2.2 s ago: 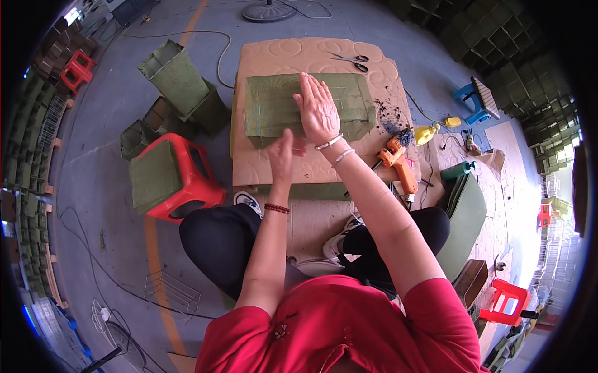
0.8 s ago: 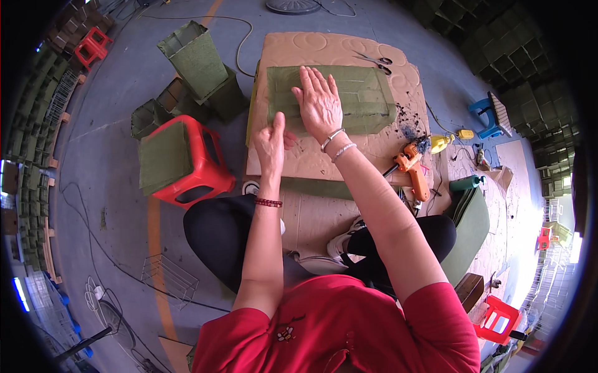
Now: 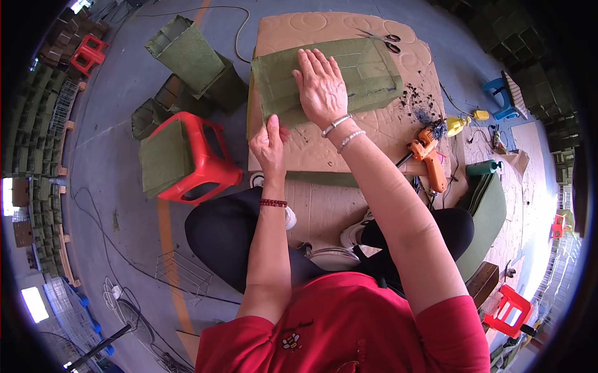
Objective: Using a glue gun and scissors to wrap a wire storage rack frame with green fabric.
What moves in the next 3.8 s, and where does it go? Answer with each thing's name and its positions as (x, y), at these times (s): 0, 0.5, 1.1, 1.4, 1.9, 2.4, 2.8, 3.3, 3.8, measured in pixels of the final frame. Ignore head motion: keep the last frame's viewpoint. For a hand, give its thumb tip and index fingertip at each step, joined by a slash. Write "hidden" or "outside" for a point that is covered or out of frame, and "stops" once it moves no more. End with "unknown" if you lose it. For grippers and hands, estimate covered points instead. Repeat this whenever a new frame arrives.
left hand: (273, 116)/(284, 130) (276, 118)/(279, 128) (272, 116)/(268, 121) (274, 115)/(267, 122) (274, 114)/(269, 123) (281, 104)/(277, 75) (278, 111)/(280, 84) stops
right hand: (296, 72)/(304, 51) (288, 76)/(298, 52) (259, 99)/(269, 64) (259, 100)/(268, 64) (287, 109)/(285, 73) (287, 109)/(284, 76) (294, 107)/(286, 77) (335, 95)/(334, 71) (337, 106)/(336, 86)

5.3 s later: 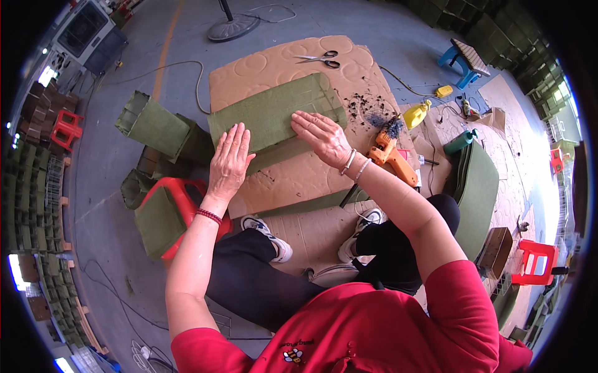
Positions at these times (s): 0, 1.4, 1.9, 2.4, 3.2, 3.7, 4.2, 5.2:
left hand: (252, 155)/(247, 130) (270, 150)/(263, 122) (277, 151)/(264, 124) (271, 145)/(259, 119) (270, 148)/(261, 121) (271, 147)/(260, 120) (273, 146)/(261, 120) (220, 150)/(213, 141)
right hand: (308, 138)/(296, 122) (291, 145)/(280, 128) (320, 133)/(313, 118) (308, 132)/(301, 112) (288, 145)/(274, 126) (306, 134)/(295, 114) (313, 131)/(306, 112) (338, 124)/(344, 105)

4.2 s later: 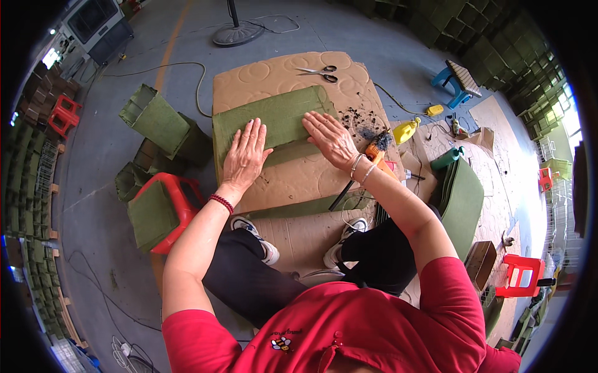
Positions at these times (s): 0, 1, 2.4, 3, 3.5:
wire rack frame wrapped in green fabric: (275, 123) (277, 128) (291, 115) (309, 127) (298, 128)
left hand: (272, 150)/(264, 124) (222, 149)/(215, 140) (319, 147)/(302, 148) (307, 129)/(308, 109) (147, 114)/(160, 110)
right hand: (311, 139)/(306, 121) (334, 135)/(340, 117) (330, 157)/(325, 163) (341, 121)/(347, 110) (340, 118)/(343, 109)

